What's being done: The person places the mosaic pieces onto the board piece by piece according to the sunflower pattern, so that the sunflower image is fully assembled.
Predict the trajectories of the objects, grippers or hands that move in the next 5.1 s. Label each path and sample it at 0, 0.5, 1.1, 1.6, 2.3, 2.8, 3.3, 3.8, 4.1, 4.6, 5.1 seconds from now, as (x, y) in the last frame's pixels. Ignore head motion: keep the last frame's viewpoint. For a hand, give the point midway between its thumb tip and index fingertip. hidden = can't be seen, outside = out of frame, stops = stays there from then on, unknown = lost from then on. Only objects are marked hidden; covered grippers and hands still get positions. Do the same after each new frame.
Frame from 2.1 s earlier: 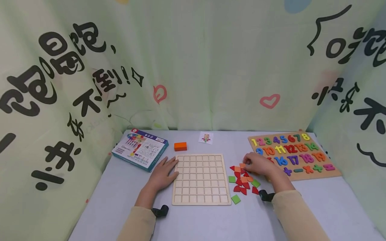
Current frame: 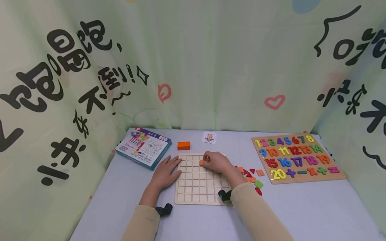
red triangle tile: (236, 167) (236, 167) (236, 167) (235, 168) (233, 166) (232, 164) (226, 159) (209, 158) (200, 161) (197, 163) (197, 163)
right hand: (208, 162) (208, 162) (231, 160) (238, 167) (238, 166) (238, 165) (232, 160) (215, 159) (206, 161) (203, 162) (203, 162)

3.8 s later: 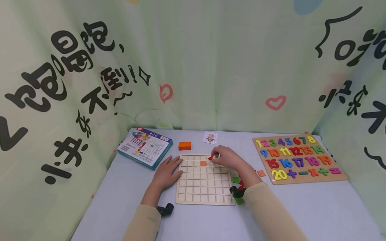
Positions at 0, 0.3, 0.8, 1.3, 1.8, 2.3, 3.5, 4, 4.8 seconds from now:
red triangle tile: (210, 159) (201, 161) (198, 163) stops
red triangle tile: (247, 172) (247, 172) (247, 172) (247, 172) (247, 172) hidden (247, 172) (248, 170) (242, 163)
right hand: (216, 159) (207, 161) (204, 162) (204, 162) (205, 161) (218, 158) (249, 171) (250, 171) (244, 165)

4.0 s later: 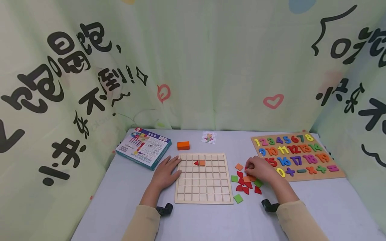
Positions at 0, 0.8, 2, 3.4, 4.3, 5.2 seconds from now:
red triangle tile: (246, 169) (240, 162) (209, 161) stops
right hand: (249, 170) (243, 164) (214, 162) (215, 162) (241, 162) (244, 166)

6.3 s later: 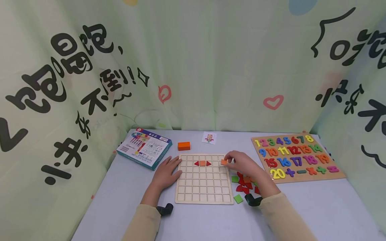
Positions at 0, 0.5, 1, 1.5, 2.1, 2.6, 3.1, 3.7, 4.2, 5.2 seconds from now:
orange square tile: (224, 163) (207, 164) (199, 167) (196, 168) stops
right hand: (229, 162) (213, 165) (203, 167) (202, 167) (202, 168) (208, 166) (233, 167) (259, 176) stops

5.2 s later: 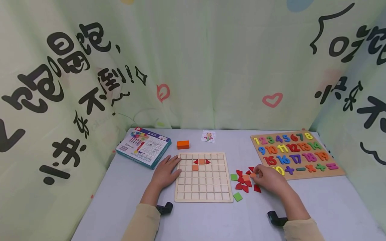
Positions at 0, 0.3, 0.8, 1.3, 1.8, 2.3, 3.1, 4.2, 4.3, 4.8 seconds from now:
orange square tile: (253, 175) (255, 173) (245, 169) (224, 166) (208, 166) (203, 167) stops
right hand: (256, 176) (257, 174) (248, 170) (228, 166) (212, 166) (207, 167) (206, 166) (245, 162) (250, 164) (263, 168)

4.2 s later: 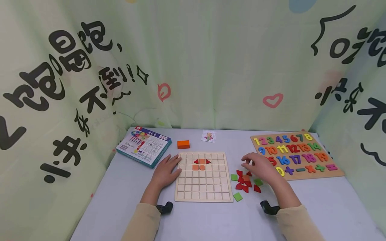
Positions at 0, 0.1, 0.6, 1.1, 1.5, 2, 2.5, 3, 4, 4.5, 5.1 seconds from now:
orange square tile: (259, 170) (259, 170) (259, 170) (259, 171) (258, 170) (256, 165) (235, 162) (216, 164) (209, 167) stops
right hand: (245, 163) (251, 164) (263, 169) (263, 170) (262, 170) (260, 166) (240, 163) (222, 164) (215, 166) (215, 166) (232, 164)

